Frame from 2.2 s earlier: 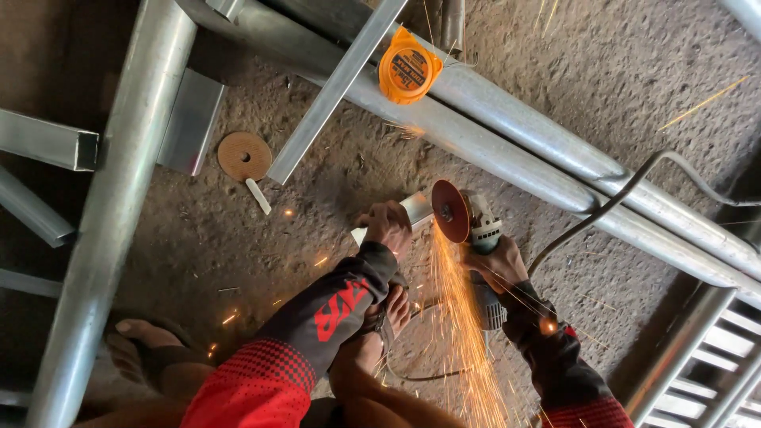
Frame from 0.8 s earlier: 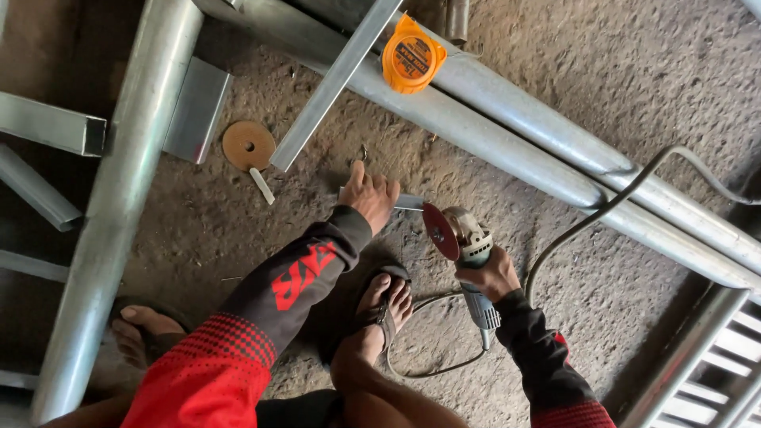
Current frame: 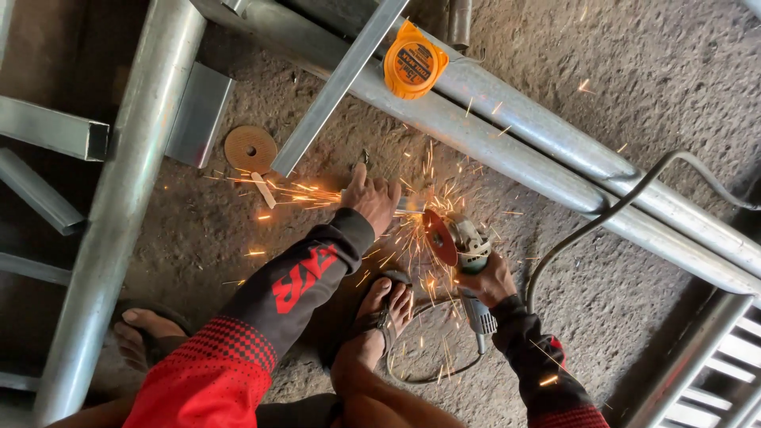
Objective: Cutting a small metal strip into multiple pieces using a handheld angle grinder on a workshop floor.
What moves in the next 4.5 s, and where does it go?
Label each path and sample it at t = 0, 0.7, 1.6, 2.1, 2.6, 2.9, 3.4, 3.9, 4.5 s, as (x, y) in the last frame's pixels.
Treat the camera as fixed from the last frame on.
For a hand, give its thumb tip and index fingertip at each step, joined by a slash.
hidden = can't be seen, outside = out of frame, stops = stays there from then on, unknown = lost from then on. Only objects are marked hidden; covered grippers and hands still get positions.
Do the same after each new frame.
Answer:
angle grinder with red disc: (471, 259) (468, 258) (466, 257) (471, 260) (477, 274) (483, 273) (471, 257) stops
short rectangular steel tube piece: (383, 201) (384, 203) (384, 201) (386, 204) (364, 203) (370, 203) (386, 194) stops
left hand: (384, 198)/(387, 186) (383, 200)/(389, 188) (385, 197)/(392, 184) (387, 200)/(392, 183) (376, 189)/(366, 202) (401, 236)/(387, 219) (380, 184)/(382, 188) (381, 188)/(382, 188) (391, 195)/(385, 185)
right hand: (444, 274)/(461, 261) (433, 274)/(456, 261) (441, 268)/(457, 262) (441, 275)/(461, 268) (449, 284)/(469, 276) (456, 285)/(474, 273) (442, 270)/(464, 257) (440, 270)/(463, 260) (446, 267)/(463, 252)

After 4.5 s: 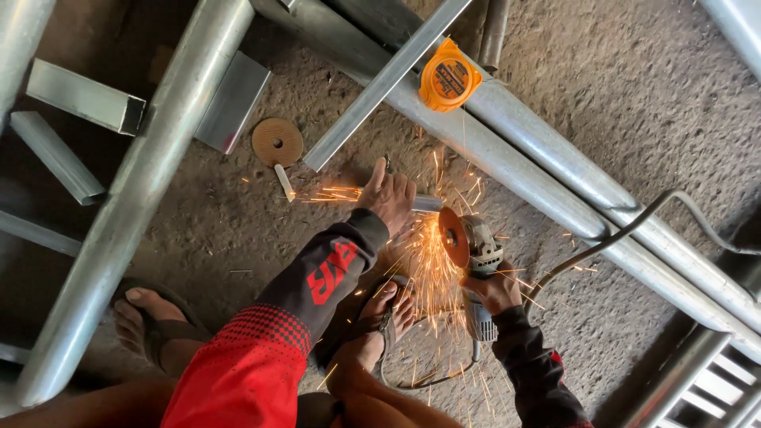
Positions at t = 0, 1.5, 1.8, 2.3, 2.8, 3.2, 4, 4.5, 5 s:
angle grinder with red disc: (478, 264) (478, 261) (488, 263) (486, 266) (486, 264) (484, 266) (484, 264) (483, 265) (490, 281)
short rectangular steel tube piece: (398, 200) (398, 201) (391, 221) (397, 224) (401, 224) (400, 225) (399, 224) (401, 223) (394, 208)
left hand: (403, 199)/(399, 189) (401, 204)/(401, 192) (397, 222)/(394, 216) (402, 224)/(401, 201) (404, 222)/(402, 203) (409, 223)/(402, 205) (403, 222)/(400, 206) (408, 222)/(402, 204) (399, 206)/(399, 198)
right hand: (452, 276)/(469, 263) (452, 272)/(468, 269) (459, 275)/(475, 266) (458, 273)/(469, 266) (458, 272)/(466, 269) (459, 267)/(474, 271) (454, 273)/(470, 276) (456, 261)/(475, 272) (464, 290)/(481, 281)

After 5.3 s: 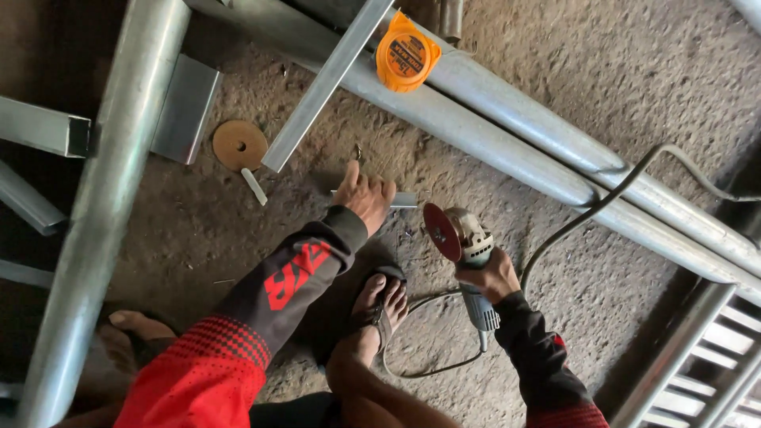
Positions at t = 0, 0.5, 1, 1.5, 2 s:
angle grinder with red disc: (472, 259) (468, 251) (464, 252) (464, 251) (462, 245)
left hand: (374, 194)/(381, 188) (373, 194)/(382, 184) (373, 198)/(381, 186) (375, 195)/(389, 176) (380, 195)/(382, 179)
right hand: (445, 275)/(464, 261) (443, 265)/(464, 252) (443, 266)/(461, 257) (437, 264)/(457, 251) (436, 258)/(457, 248)

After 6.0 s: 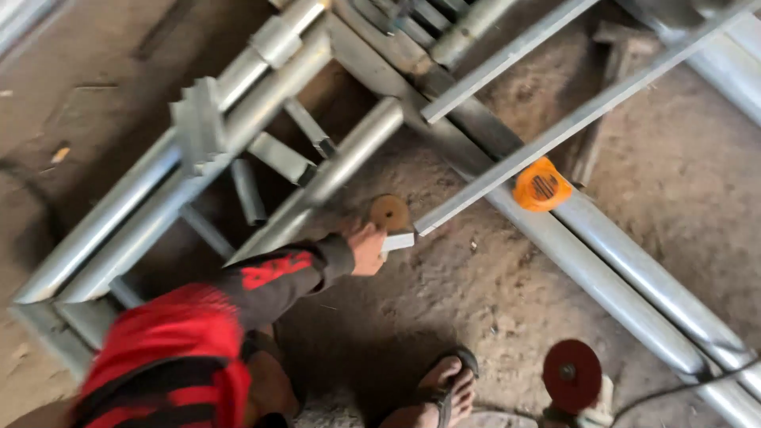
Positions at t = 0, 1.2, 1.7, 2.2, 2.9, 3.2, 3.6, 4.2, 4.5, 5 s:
angle grinder with red disc: (580, 392) (554, 355) (555, 355) (559, 352) (557, 350) (557, 350) (560, 356) stops
short rectangular steel tube piece: (385, 243) (483, 276) (483, 278) (483, 278) (483, 281) (484, 282) (483, 285) (479, 305) stops
left hand: (378, 254)/(376, 237) (489, 272)/(488, 269) (488, 281)/(489, 270) (489, 283)/(492, 270) (490, 280)/(491, 273) (491, 280)/(491, 275) (490, 283)/(489, 272) (492, 294)/(492, 282) stops
right hand: (552, 417)/(556, 397) (522, 358)/(545, 357) (531, 358)/(548, 359) (530, 352)/(548, 355) (530, 352)/(550, 357) (528, 350)/(545, 357) (531, 356)/(551, 361) stops

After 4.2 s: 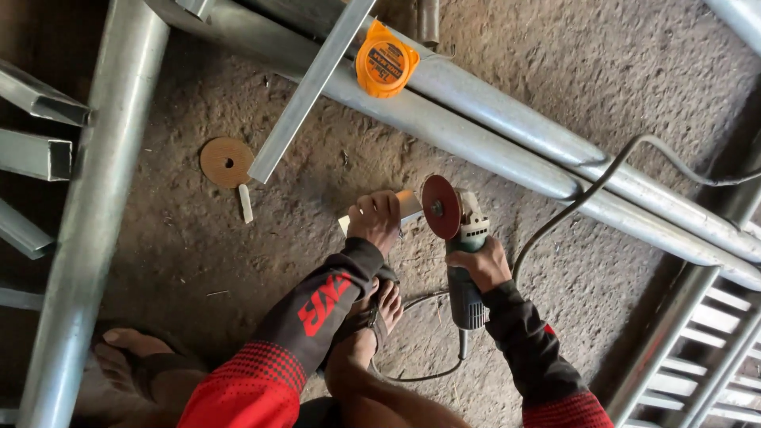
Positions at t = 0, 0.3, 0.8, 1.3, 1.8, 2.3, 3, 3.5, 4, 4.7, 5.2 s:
angle grinder with red disc: (464, 246) (464, 244) (465, 243) (466, 244) (465, 243) (463, 250) (465, 256) (463, 257) (459, 257) (461, 251) (472, 259)
short rectangular steel tube piece: (380, 215) (382, 213) (382, 214) (383, 213) (381, 212) (382, 215) (376, 199) (375, 200) (376, 201) (377, 201) (379, 181)
left hand: (387, 206)/(384, 193) (387, 203)/(383, 192) (387, 205)/(384, 193) (387, 206)/(384, 192) (386, 205)/(384, 191) (392, 204)/(383, 192) (382, 194)/(380, 188) (383, 198)/(381, 191) (382, 201)/(382, 190) (386, 207)/(384, 187) (378, 193)/(378, 181)
right hand: (440, 258)/(456, 253) (442, 255)/(455, 249) (442, 252)/(453, 249) (440, 249)/(454, 248) (441, 245)/(457, 247) (438, 259)/(456, 254) (439, 271)/(458, 257) (446, 264)/(457, 256) (434, 269)/(449, 261) (432, 265)/(454, 257) (443, 277)/(463, 263)

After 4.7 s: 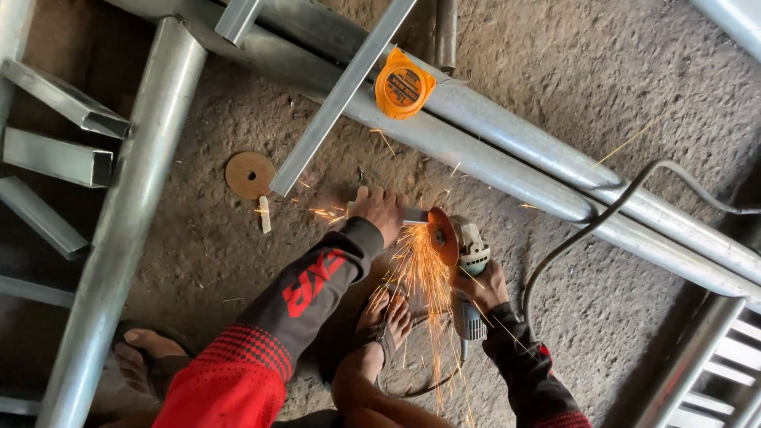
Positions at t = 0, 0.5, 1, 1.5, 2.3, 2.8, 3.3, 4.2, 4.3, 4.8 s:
angle grinder with red disc: (468, 264) (479, 273) (469, 259) (467, 260) (467, 256) (466, 257) (466, 258) (470, 244) stops
short rectangular steel tube piece: (388, 213) (390, 193) (390, 195) (390, 197) (388, 199) (387, 199) (389, 200) (390, 212) stops
left hand: (397, 219)/(395, 199) (388, 205)/(389, 193) (388, 185)/(387, 190) (390, 190)/(388, 190) (395, 196)/(389, 192) (393, 198)/(389, 193) (393, 195)/(388, 191) (394, 205)/(393, 189) stops
right hand: (439, 277)/(461, 270) (450, 289)/(470, 276) (438, 272)/(461, 263) (440, 272)/(462, 266) (445, 266)/(458, 265) (440, 266)/(460, 265) (436, 269)/(454, 261) (442, 255)/(458, 250) stops

